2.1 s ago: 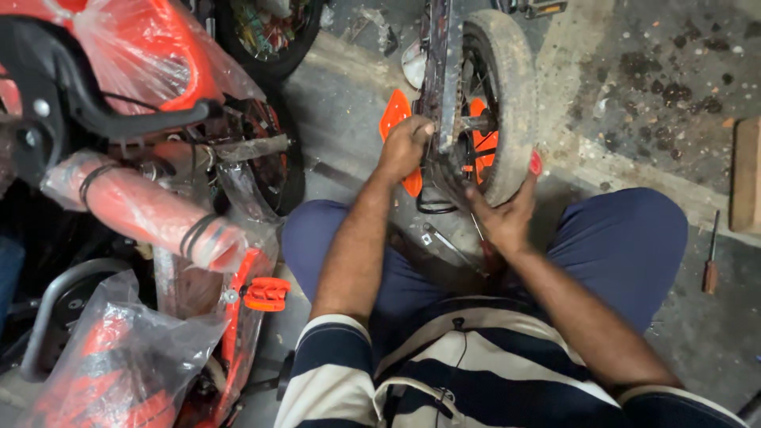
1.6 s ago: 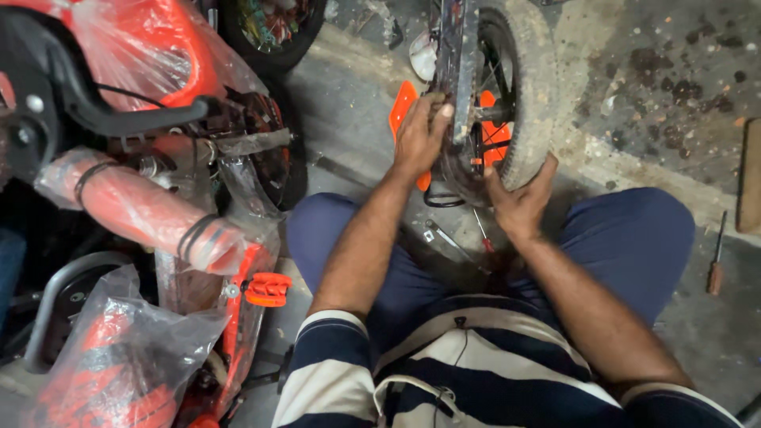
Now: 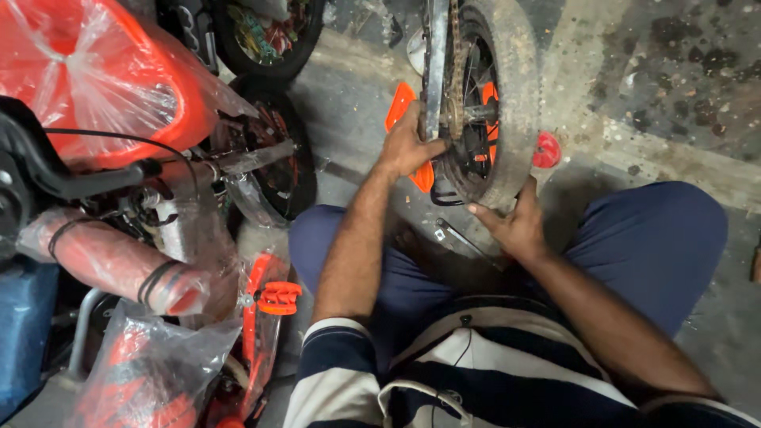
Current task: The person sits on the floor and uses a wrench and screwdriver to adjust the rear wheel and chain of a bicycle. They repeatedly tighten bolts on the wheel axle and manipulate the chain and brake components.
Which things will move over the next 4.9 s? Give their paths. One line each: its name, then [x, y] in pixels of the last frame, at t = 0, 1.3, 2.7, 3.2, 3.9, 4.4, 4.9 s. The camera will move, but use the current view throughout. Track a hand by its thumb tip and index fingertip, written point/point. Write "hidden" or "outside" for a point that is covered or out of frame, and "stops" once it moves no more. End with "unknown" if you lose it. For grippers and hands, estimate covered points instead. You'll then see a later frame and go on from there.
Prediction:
left hand: [443, 147]/[429, 109] [438, 145]/[422, 107] [425, 124]/[426, 116] [421, 125]/[425, 127] [424, 123]/[427, 120] [412, 123]/[420, 118] [442, 137]/[415, 107]
right hand: [474, 209]/[513, 174] [463, 251]/[462, 244] [523, 115]/[514, 108] [519, 110]/[516, 103] [520, 120]/[510, 108] [526, 125]/[511, 107] [525, 109]/[538, 77]

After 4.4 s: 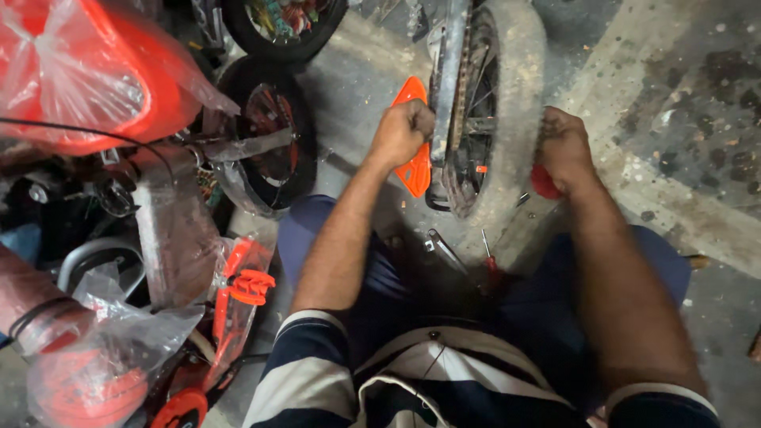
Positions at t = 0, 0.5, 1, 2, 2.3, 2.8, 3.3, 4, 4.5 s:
bicycle wheel with dusty tyre: [495, 117] [487, 115] [461, 119] [498, 122] stops
left hand: [419, 128]/[427, 124] [445, 149]/[422, 114] [421, 156]/[410, 113] [428, 170]/[405, 113] [429, 175]/[408, 116] [431, 169]/[410, 110] [429, 173]/[410, 113] stops
right hand: [536, 146]/[523, 126] [533, 135]/[551, 105] [457, 169]/[459, 130] [415, 127]/[423, 100] [417, 136]/[425, 114] [421, 126]/[429, 104] [422, 132]/[431, 111] stops

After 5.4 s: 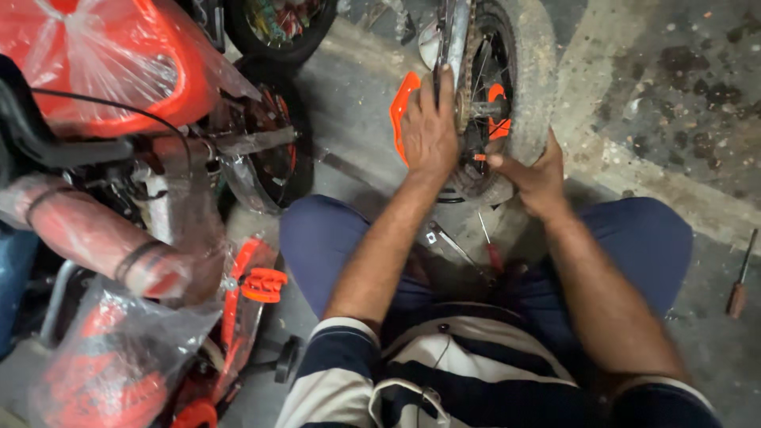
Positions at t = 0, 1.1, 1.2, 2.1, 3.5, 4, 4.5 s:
bicycle wheel with dusty tyre: [502, 101] [511, 97] [506, 92] [540, 102] stops
hammer with wooden handle: hidden [695, 239] [695, 239] [695, 239] [590, 214] [522, 187] [509, 156]
left hand: [443, 116]/[436, 69] [441, 120]/[428, 116] [444, 118]/[431, 112] [461, 154]/[459, 112] [474, 149]/[463, 96] [476, 142]/[476, 85] [469, 146]/[470, 84]
right hand: [492, 158]/[512, 123] [496, 146]/[514, 126] [496, 144]/[513, 127] [752, 243]/[756, 245] [620, 232]/[601, 196] [530, 200]/[515, 178] [534, 171]/[510, 147]

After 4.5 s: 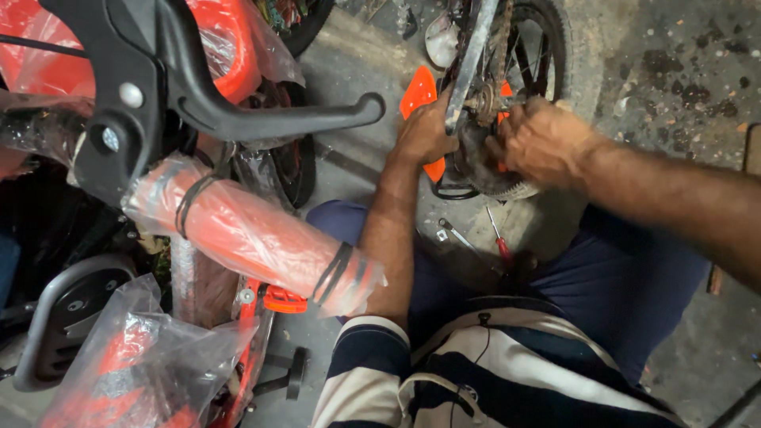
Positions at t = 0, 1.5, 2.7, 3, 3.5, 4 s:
hammer with wooden handle: [499, 145] [495, 174] [522, 211] stops
steel wrench: [465, 243] [465, 243] [430, 234] [466, 246] [510, 128] hidden
left hand: [453, 139]/[454, 76] [456, 141]/[458, 83] [445, 142]/[437, 86] [451, 137]/[446, 81] [453, 134]/[423, 70] [449, 142]/[437, 73]
right hand: [524, 159]/[498, 136] [521, 194]/[520, 179] [447, 245]/[449, 243] [483, 250]/[481, 248] [545, 153]/[548, 136] [525, 161]/[531, 152]

